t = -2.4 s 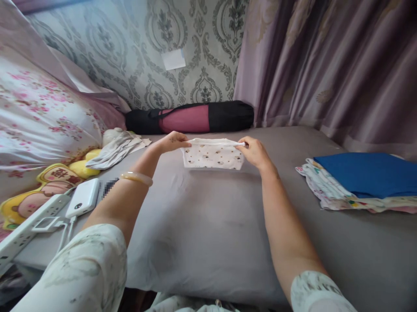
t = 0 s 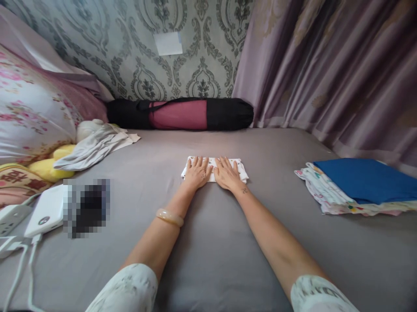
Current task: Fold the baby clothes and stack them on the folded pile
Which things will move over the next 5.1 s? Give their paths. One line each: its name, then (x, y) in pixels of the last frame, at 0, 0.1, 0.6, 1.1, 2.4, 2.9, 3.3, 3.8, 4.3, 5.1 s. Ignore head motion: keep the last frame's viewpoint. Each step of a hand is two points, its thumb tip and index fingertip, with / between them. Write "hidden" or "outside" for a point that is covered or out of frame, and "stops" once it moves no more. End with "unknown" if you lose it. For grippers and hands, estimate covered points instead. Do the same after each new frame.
left hand: (211, 167)/(207, 158) (211, 166)/(204, 157) (209, 165)/(200, 158) (200, 164)/(194, 157) (186, 157)/(191, 151) (179, 157)/(185, 149) (176, 156)/(181, 148) (186, 155)/(191, 148) (206, 166)/(209, 161) (203, 165)/(196, 159)
right hand: (217, 168)/(217, 158) (218, 167)/(221, 158) (219, 167)/(226, 159) (229, 166)/(234, 159) (202, 165)/(204, 157) (194, 165)/(196, 158) (182, 167)/(186, 157) (198, 161)/(199, 151) (210, 167)/(210, 159) (223, 167)/(228, 160)

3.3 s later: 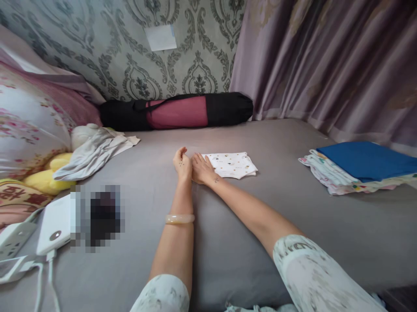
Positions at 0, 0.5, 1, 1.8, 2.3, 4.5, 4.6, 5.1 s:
white baby garment with small colorful print: (225, 166) (225, 166) (225, 166) (225, 166) (230, 167) (416, 152) (398, 151) (388, 155)
left hand: (183, 155)/(186, 146) (193, 153)/(197, 146) (215, 162)/(216, 157) (210, 162)/(202, 156) (207, 161)/(201, 155) (349, 144)/(335, 149) (358, 145)/(344, 150) (361, 152)/(350, 157)
right hand: (191, 166)/(192, 156) (206, 158)/(205, 148) (219, 163)/(216, 155) (231, 161)/(234, 154) (241, 155)/(237, 150) unknown

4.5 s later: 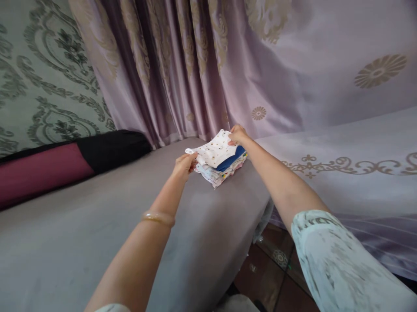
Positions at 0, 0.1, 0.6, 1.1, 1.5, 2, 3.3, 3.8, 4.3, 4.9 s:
left hand: (199, 153)/(195, 158) (204, 151)/(201, 156) (212, 153)/(210, 158) (211, 160)/(210, 164) (210, 160)/(210, 166) (202, 169)/(202, 170) outside unknown

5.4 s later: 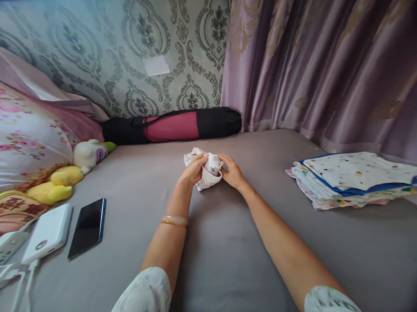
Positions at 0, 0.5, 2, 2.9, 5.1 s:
plain white long-sleeved baby shirt: (206, 168) (228, 159) (216, 188) (213, 186) (191, 133)
left hand: (211, 155)/(208, 157) (230, 190)/(230, 170) (184, 172)/(184, 169) (197, 171)/(194, 174) (163, 93)/(160, 98)
right hand: (220, 167)/(215, 158) (257, 144)/(255, 143) (251, 182)/(242, 179) (236, 171)/(243, 176) (243, 91)/(244, 98)

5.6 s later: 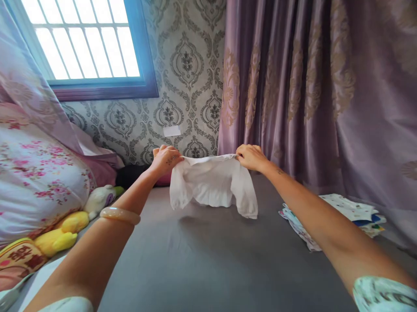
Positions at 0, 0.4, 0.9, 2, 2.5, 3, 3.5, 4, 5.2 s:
plain white long-sleeved baby shirt: (211, 181) (210, 185) (212, 181) (216, 267) (213, 259) (209, 242) (209, 245) (208, 246) (206, 233)
left hand: (184, 156)/(181, 159) (183, 154)/(181, 158) (176, 155)/(176, 156) (188, 210)/(187, 213) (186, 207)/(185, 209) (187, 200)/(185, 202) (194, 200)/(193, 202) (193, 201)/(190, 202) (229, 208)/(230, 203)
right hand: (237, 155)/(237, 158) (238, 153)/(236, 155) (239, 149)/(238, 151) (233, 206)/(233, 208) (228, 205)/(229, 205) (225, 199)/(226, 199) (216, 198)/(216, 199) (215, 198)/(216, 198) (237, 207)/(246, 209)

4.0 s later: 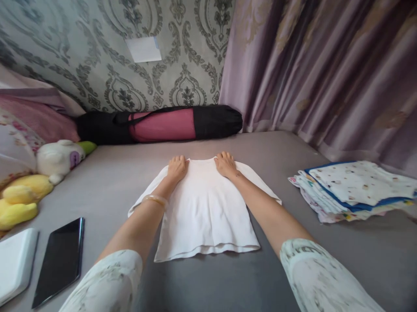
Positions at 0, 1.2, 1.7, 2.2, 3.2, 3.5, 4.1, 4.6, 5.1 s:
plain white long-sleeved baby shirt: (205, 206) (204, 200) (204, 199) (203, 197) (205, 200) (205, 200) (205, 200) (200, 205) (204, 201)
left hand: (188, 161)/(184, 162) (231, 171)/(232, 164) (231, 170)/(232, 164) (241, 175)/(235, 165) (241, 176)/(234, 164) (239, 176)/(231, 165) (176, 220)/(179, 202) (139, 214)/(130, 226) (121, 200)/(130, 195)
right hand: (215, 159)/(216, 158) (244, 173)/(253, 175) (272, 170)/(276, 170) (274, 175)/(272, 175) (260, 178)/(260, 170) (264, 179)/(263, 170) (210, 167)/(214, 159) (201, 168)/(202, 158) (174, 176)/(178, 167)

